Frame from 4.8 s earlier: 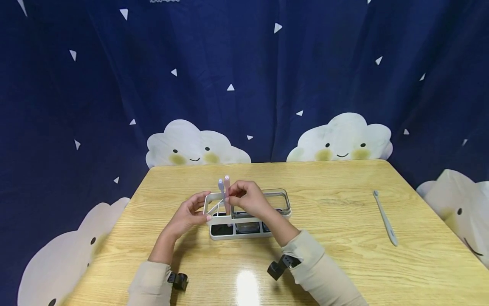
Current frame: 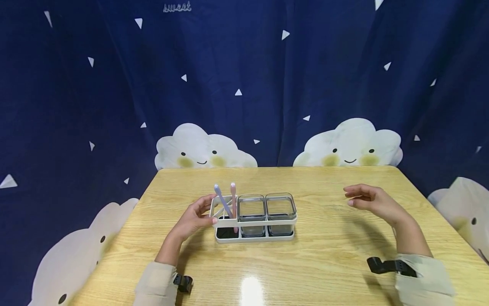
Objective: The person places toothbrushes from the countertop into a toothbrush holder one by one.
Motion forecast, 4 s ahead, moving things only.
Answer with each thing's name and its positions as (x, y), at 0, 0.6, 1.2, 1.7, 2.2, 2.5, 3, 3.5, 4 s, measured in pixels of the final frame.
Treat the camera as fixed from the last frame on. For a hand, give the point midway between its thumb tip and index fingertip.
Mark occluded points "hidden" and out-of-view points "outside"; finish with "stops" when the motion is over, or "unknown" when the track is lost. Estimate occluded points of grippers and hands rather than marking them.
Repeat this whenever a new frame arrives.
right hand: (348, 196) (368, 198) (380, 205) (389, 207) (395, 210) (395, 211) (392, 213) stops

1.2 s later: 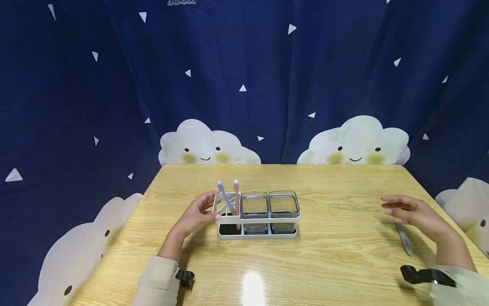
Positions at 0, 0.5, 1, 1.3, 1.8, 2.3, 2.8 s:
right hand: (386, 205) (395, 207) (401, 210) (401, 211) (398, 214) stops

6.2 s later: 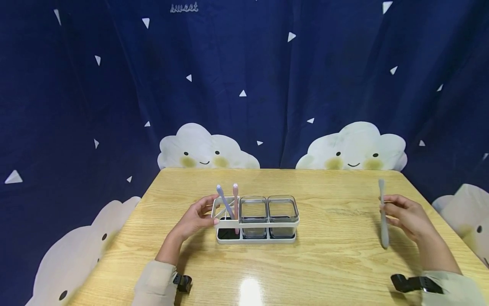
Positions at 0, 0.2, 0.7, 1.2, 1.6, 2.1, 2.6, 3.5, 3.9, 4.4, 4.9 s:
gray toothbrush: (384, 214) (381, 211) (375, 206) (365, 202) (356, 200) (348, 197) (338, 193) (316, 187) (304, 186) (285, 185) (268, 185)
right hand: (383, 202) (381, 200) (379, 195) (366, 193) (359, 191) (350, 189) (341, 186) (320, 181) (307, 179) (288, 179) (273, 181)

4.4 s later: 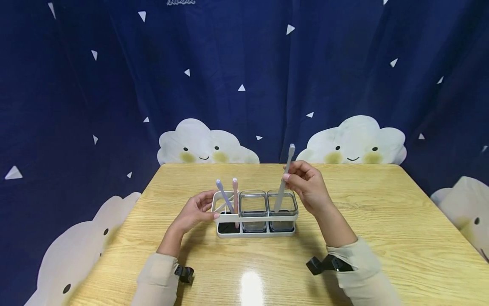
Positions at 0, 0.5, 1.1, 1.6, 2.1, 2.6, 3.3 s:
gray toothbrush: (284, 179) (267, 180) (255, 180) (248, 183) (242, 188) (238, 197) (236, 203)
right hand: (287, 174) (272, 176) (259, 176) (252, 177) (245, 182) (240, 193) (238, 200)

